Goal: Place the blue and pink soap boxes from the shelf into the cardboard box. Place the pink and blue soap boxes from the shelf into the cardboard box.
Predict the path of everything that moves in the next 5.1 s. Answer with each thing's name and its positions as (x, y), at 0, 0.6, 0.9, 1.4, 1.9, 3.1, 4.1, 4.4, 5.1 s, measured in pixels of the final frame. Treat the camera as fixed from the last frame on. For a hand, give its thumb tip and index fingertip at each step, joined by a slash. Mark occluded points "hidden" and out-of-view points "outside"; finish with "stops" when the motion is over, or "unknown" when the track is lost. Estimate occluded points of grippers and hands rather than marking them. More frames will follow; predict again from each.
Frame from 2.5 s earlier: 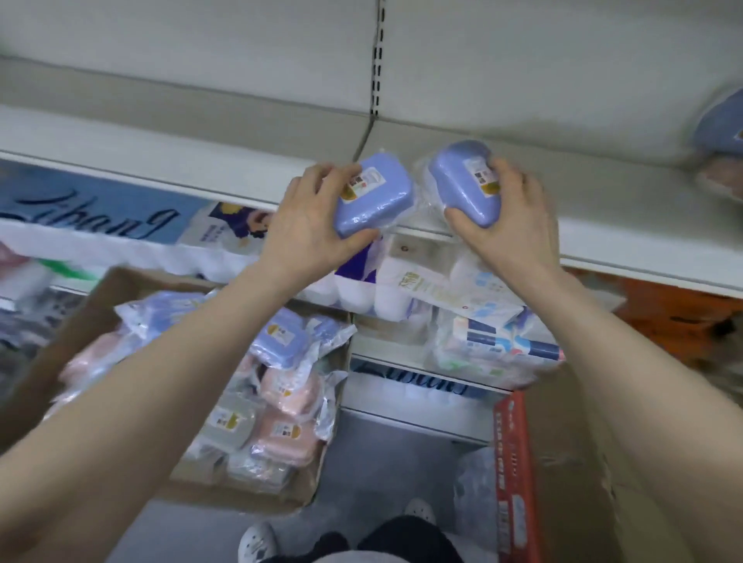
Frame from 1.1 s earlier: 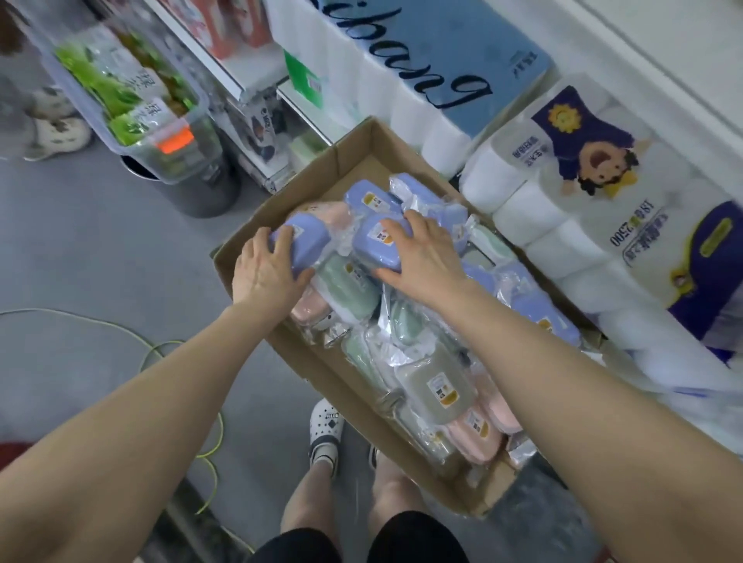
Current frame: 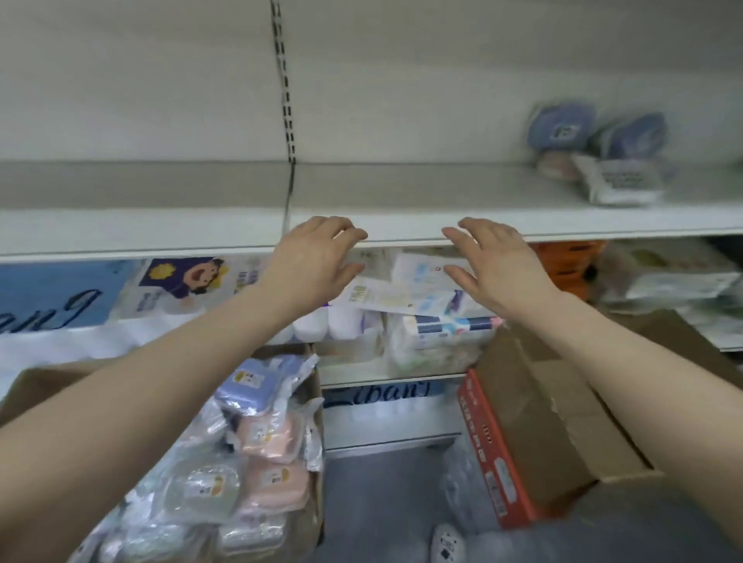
blue soap box: (562, 125) (562, 125) (562, 125) (553, 128) (520, 170) (260, 248) (112, 471) (111, 474) hidden
gray soap box: (621, 180) (621, 180) (615, 182) (622, 175) (599, 175) (381, 225) (219, 430) (221, 430) (233, 431)
left hand: (355, 266)/(354, 239) (550, 197)/(551, 164) (560, 164)/(570, 129) (543, 132)/(547, 105) (527, 152)/(516, 148) (280, 278)/(234, 241) (83, 526)/(93, 463) (92, 522)/(89, 466) (270, 332)/(274, 296)
right hand: (450, 264)/(455, 233) (643, 206)/(650, 164) (629, 211)/(627, 176) (649, 154)/(638, 166) (596, 185)/(614, 158) (384, 259)/(397, 198) (225, 449)/(209, 402) (218, 452)/(210, 402) (374, 314)/(373, 272)

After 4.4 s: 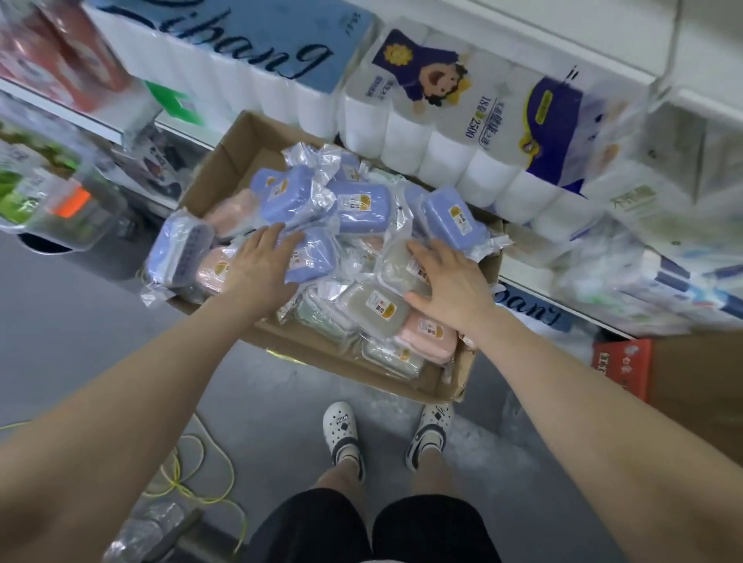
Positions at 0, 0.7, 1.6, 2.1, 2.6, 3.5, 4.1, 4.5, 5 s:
gray soap box: (404, 267) (414, 278) stops
blue soap box: outside outside outside outside outside outside outside outside (384, 222)
pink soap box: outside outside outside outside outside outside outside (660, 145) (252, 261)
left hand: (292, 287)/(298, 239) (585, 205)/(618, 158) outside outside outside outside outside (718, 195)/(635, 92) (272, 284)/(232, 248)
right hand: (406, 289)/(413, 237) (738, 252)/outside outside outside outside outside outside outside (392, 259)/(396, 202)

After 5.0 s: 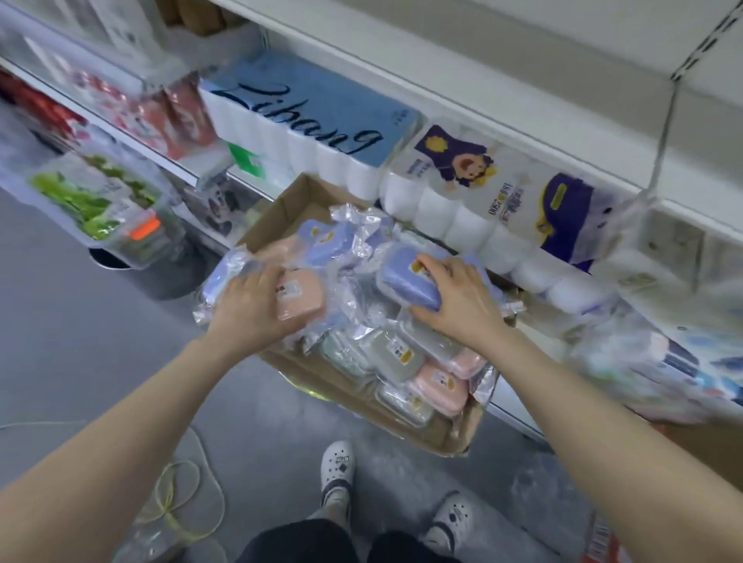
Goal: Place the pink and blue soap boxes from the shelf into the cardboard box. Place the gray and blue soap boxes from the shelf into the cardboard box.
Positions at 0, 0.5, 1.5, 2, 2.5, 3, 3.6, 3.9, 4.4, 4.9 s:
blue soap box: (411, 276) (385, 255) hidden hidden hidden hidden hidden hidden (396, 266) (396, 266)
pink soap box: (297, 295) (288, 261) hidden hidden hidden hidden hidden hidden hidden (274, 285)
gray soap box: outside outside outside outside outside outside outside outside outside (417, 266)
blue soap box: outside outside outside outside outside outside outside outside outside (568, 311)
left hand: (312, 315)/(282, 282) (300, 279)/(272, 253) (602, 256)/(622, 214) outside outside outside outside outside outside (437, 325)/(409, 248)
right hand: (415, 307)/(423, 261) (386, 286)/(395, 239) outside outside outside outside outside outside outside (548, 346)/(587, 296)

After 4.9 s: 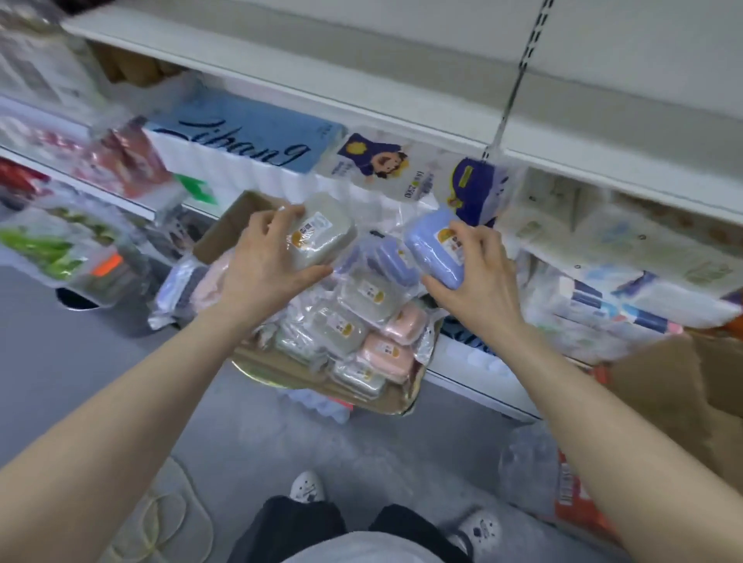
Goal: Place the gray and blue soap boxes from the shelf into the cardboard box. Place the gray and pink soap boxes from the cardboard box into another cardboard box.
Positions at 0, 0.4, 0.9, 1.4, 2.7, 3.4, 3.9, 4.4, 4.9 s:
pink soap box: (215, 282) (215, 282) (215, 282) (215, 282) (216, 295) (262, 210) (462, 334) outside outside
gray soap box: (318, 232) (240, 267) (217, 226) (211, 239) (176, 281) (190, 218) (369, 263) (706, 431) outside
blue soap box: (439, 246) (365, 270) (291, 198) (246, 212) (253, 220) stops
left hand: (330, 270)/(298, 211) (233, 292)/(220, 247) (218, 245)/(198, 213) (199, 244)/(195, 223) (172, 288)/(158, 269) (182, 235)/(168, 197) (342, 283)/(368, 226) (667, 455)/(726, 388) outside
right hand: (428, 277)/(452, 231) (351, 297)/(371, 256) (281, 214)/(297, 184) (242, 215)/(245, 196) (228, 306)/(215, 270) (255, 241)/(283, 203) (425, 353)/(497, 352) outside outside

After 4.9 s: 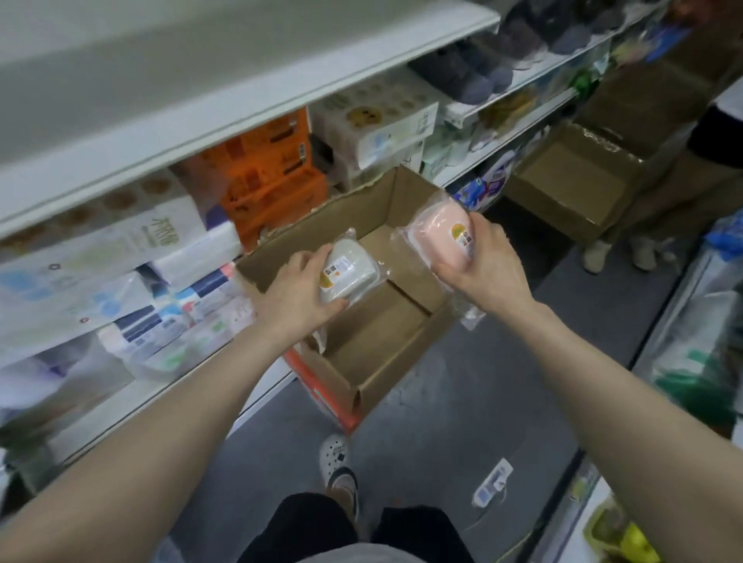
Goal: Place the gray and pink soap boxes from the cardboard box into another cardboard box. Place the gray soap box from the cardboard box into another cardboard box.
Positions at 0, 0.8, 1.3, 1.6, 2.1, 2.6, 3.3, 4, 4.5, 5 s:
pink soap box: (442, 234) (377, 241) stops
gray soap box: (347, 272) (350, 282) (356, 274) (353, 267) (297, 301) (307, 302) stops
left hand: (348, 300)/(327, 240) (358, 299)/(330, 272) (363, 294)/(334, 265) (352, 287)/(317, 254) (277, 322)/(245, 300) (287, 318)/(257, 303) (133, 473)/(78, 471) outside outside outside
right hand: (434, 266)/(470, 220) (387, 251)/(371, 225) (381, 271)/(346, 235) (373, 283)/(339, 256) (320, 306)/(286, 292) (327, 293)/(296, 276) (190, 374)/(134, 347) outside outside outside

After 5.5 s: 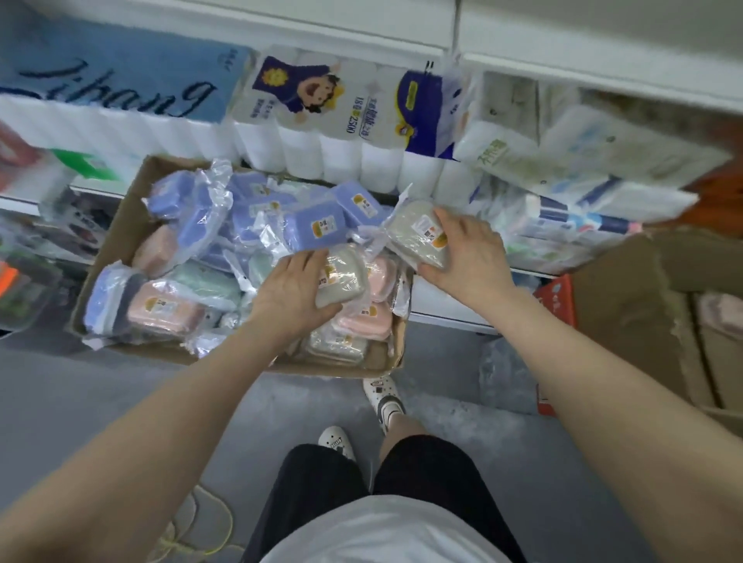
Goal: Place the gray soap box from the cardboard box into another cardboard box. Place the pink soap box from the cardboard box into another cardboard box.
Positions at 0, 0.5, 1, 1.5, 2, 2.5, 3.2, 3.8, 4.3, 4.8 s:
gray soap box: (418, 232) (541, 259) outside (690, 307) (629, 294) hidden hidden hidden hidden hidden
gray soap box: (339, 274) (440, 273) (721, 285) (684, 260) (658, 255) outside (667, 287) (699, 289) (699, 289) hidden
pink soap box: (378, 276) (378, 276) (378, 276) (378, 276) (378, 276) (378, 276) (378, 276) (378, 276) (378, 276) (363, 274)
left hand: (340, 304)/(321, 252) (434, 306)/(425, 242) (706, 318)/(697, 248) (686, 285)/(661, 232) (661, 279)/(644, 229) outside/(731, 271) (670, 327)/(672, 273) (684, 324)/(663, 285) (532, 373)/(508, 343) (358, 382)/(347, 352)
right hand: (421, 268)/(441, 211) (544, 301)/(581, 242) outside (710, 336)/(716, 286) (662, 313)/(641, 272) outside (681, 308)/(670, 270) (737, 288)/(730, 249) (612, 319)/(586, 282) (391, 305)/(383, 270)

